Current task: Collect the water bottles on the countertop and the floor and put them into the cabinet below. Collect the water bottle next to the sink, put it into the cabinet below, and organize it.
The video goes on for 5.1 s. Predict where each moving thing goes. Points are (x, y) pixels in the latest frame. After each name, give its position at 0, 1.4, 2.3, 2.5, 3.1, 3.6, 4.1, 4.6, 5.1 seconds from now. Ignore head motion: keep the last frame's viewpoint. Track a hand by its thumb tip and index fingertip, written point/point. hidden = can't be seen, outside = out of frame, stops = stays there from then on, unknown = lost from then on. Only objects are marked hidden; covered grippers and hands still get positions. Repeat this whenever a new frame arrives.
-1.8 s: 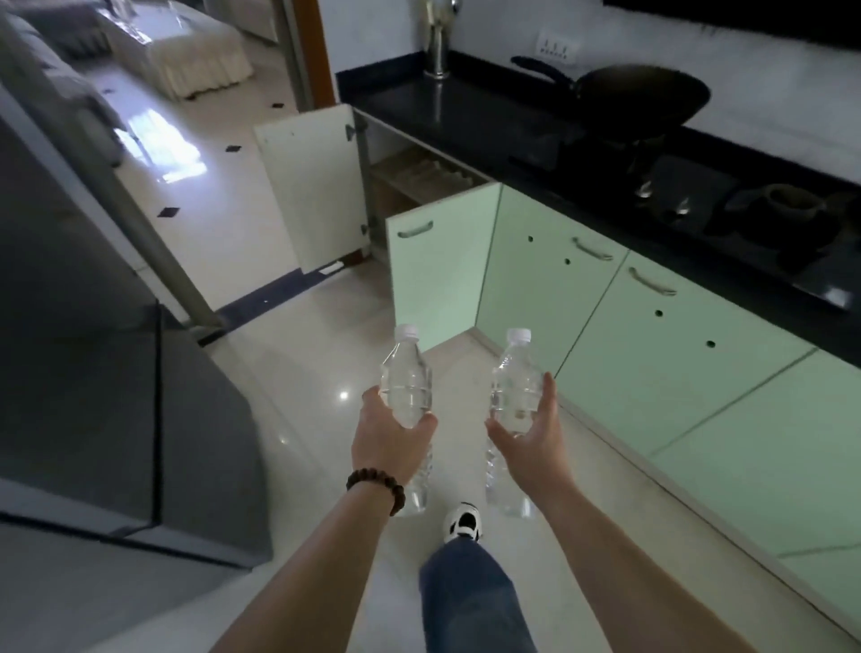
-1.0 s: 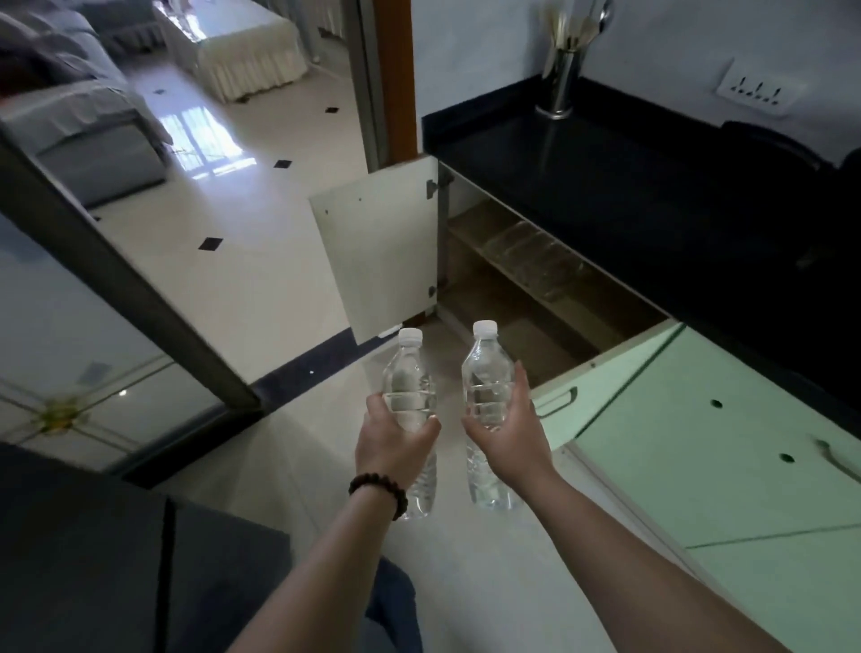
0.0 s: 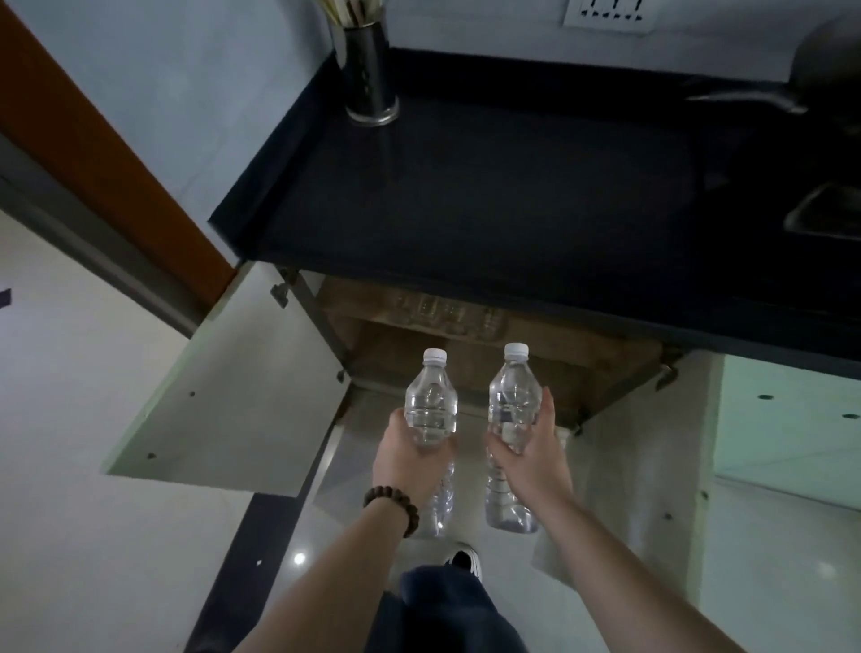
clear water bottle with white cap: (430, 434) (476, 294) hidden hidden hidden hidden hidden hidden hidden
clear water bottle with white cap: (513, 436) (516, 312) hidden hidden hidden hidden hidden hidden hidden
left hand: (454, 437)/(425, 421) (481, 276)/(474, 275) (466, 369)/(458, 326) (498, 401)/(497, 347) outside outside unknown
right hand: (486, 431)/(545, 384) (502, 310)/(509, 302) (499, 384)/(534, 361) (541, 424)/(589, 401) outside unknown

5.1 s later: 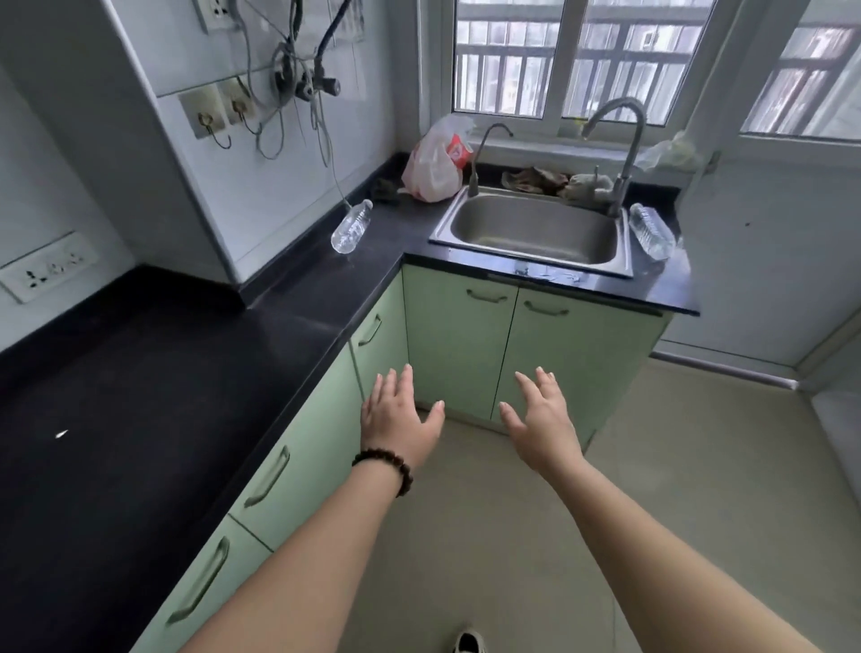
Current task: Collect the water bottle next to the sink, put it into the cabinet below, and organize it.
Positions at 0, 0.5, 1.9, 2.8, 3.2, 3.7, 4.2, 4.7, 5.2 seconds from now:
clear tapered water bottle with white cap: (351, 228) (351, 228) (462, 193) (587, 209) (582, 216) (546, 223) (491, 386) outside hidden
clear ribbed water bottle with white cap: (651, 232) (651, 232) (651, 232) (649, 225) (646, 231) (596, 228) (522, 319) outside outside
left hand: (437, 397)/(402, 360) (400, 262)/(372, 245) (469, 206)/(453, 191) (598, 223)/(573, 209) (593, 228)/(565, 215) (559, 234)/(530, 224) (512, 381)/(470, 394) outside unknown
right hand: (503, 400)/(520, 369) (450, 266)/(461, 249) (511, 210)/(524, 197) (628, 216)/(665, 212) (642, 227)/(662, 223) (596, 230)/(604, 221) (535, 330)/(524, 300) outside outside

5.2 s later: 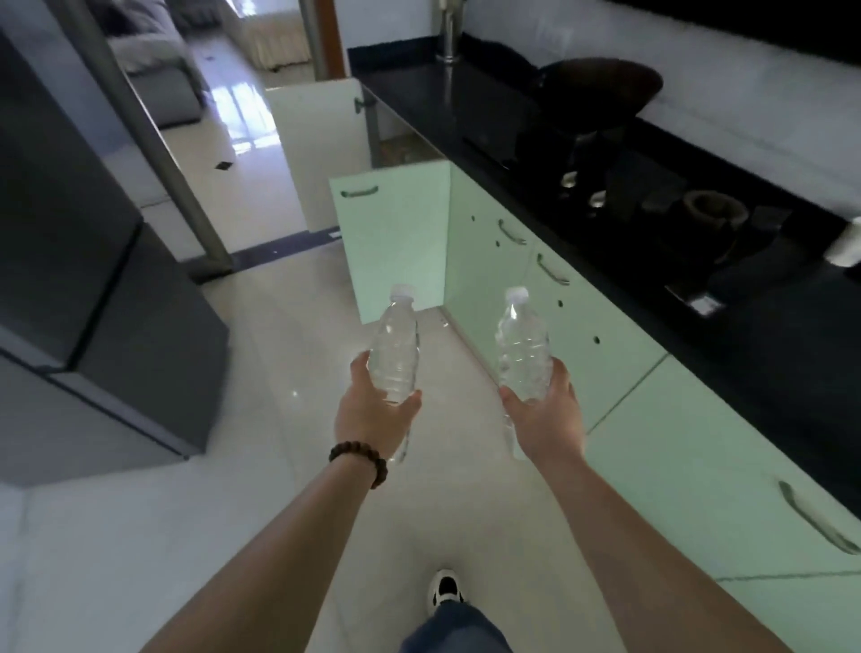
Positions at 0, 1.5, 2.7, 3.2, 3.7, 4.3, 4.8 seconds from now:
clear tapered water bottle with white cap: (394, 366) (254, 121) (357, 122) (403, 142) (416, 145) stops
clear ribbed water bottle with white cap: (522, 366) (283, 106) (361, 114) (408, 148) (423, 154) stops
left hand: (416, 388)/(370, 352) (266, 135)/(250, 120) (355, 134)/(358, 128) (406, 149)/(413, 145) (421, 145)/(426, 147) (409, 160)/(420, 142) (408, 159)/(419, 140)
right hand: (503, 386)/(546, 359) (283, 128)/(308, 126) (363, 140)/(380, 147) (419, 158)/(420, 159) (433, 155)/(439, 158) (418, 165)/(435, 157) (421, 162)/(440, 159)

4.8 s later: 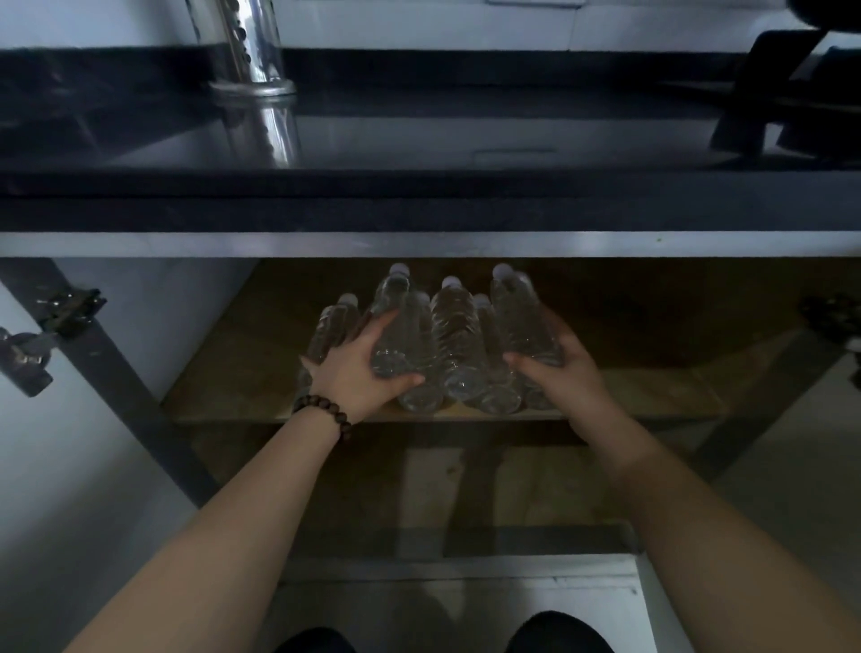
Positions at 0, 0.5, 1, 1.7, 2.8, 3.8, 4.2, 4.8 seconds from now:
clear water bottle with white cap: (457, 339) (457, 339) (457, 339) (361, 306) (350, 302) (342, 317) stops
clear water bottle with white cap: (506, 337) (506, 337) (506, 337) (429, 348) hidden hidden hidden hidden
clear tapered water bottle with white cap: (394, 322) (368, 323) (308, 320) (298, 321) stops
clear ribbed water bottle with white cap: (523, 327) (473, 320) (411, 314) (413, 316) (405, 319) (404, 314) stops
left hand: (422, 373)/(396, 303) (402, 373)/(376, 305) (329, 369)/(309, 304) (419, 370)/(421, 304) (411, 357)/(393, 272) (258, 390)/(248, 347) (331, 406)/(279, 304) (328, 391)/(298, 334)
right hand: (504, 351)/(537, 306) (452, 342)/(485, 300) (389, 340)/(419, 297) (446, 315)/(441, 302) (390, 373)/(413, 285) (389, 358)/(401, 293) (353, 382)/(358, 284) (362, 419)/(333, 371)

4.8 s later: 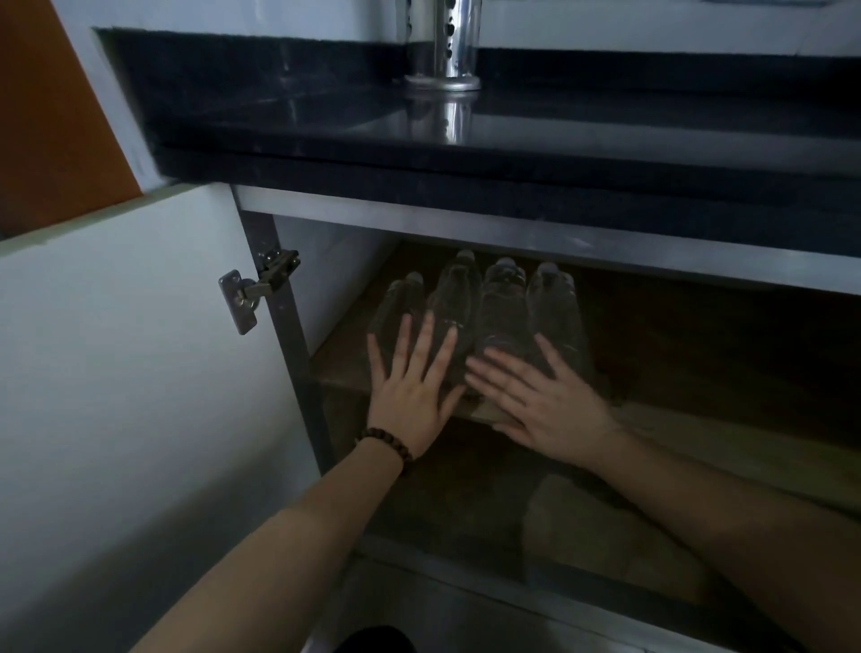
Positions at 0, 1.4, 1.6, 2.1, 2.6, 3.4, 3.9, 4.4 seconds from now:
pale green cabinet door: (141, 404) (141, 404) (141, 404) (141, 404) (141, 404) (168, 465) (364, 425) (377, 406)
left hand: (465, 386)/(449, 323) (474, 372)/(472, 313) (474, 373)/(472, 304) (453, 394)/(431, 329) (61, 377)/(101, 180) unknown
right hand: (496, 421)/(474, 366) (511, 367)/(536, 304) (495, 367)/(502, 293) (486, 371)/(511, 312) (661, 317)/(672, 222) unknown

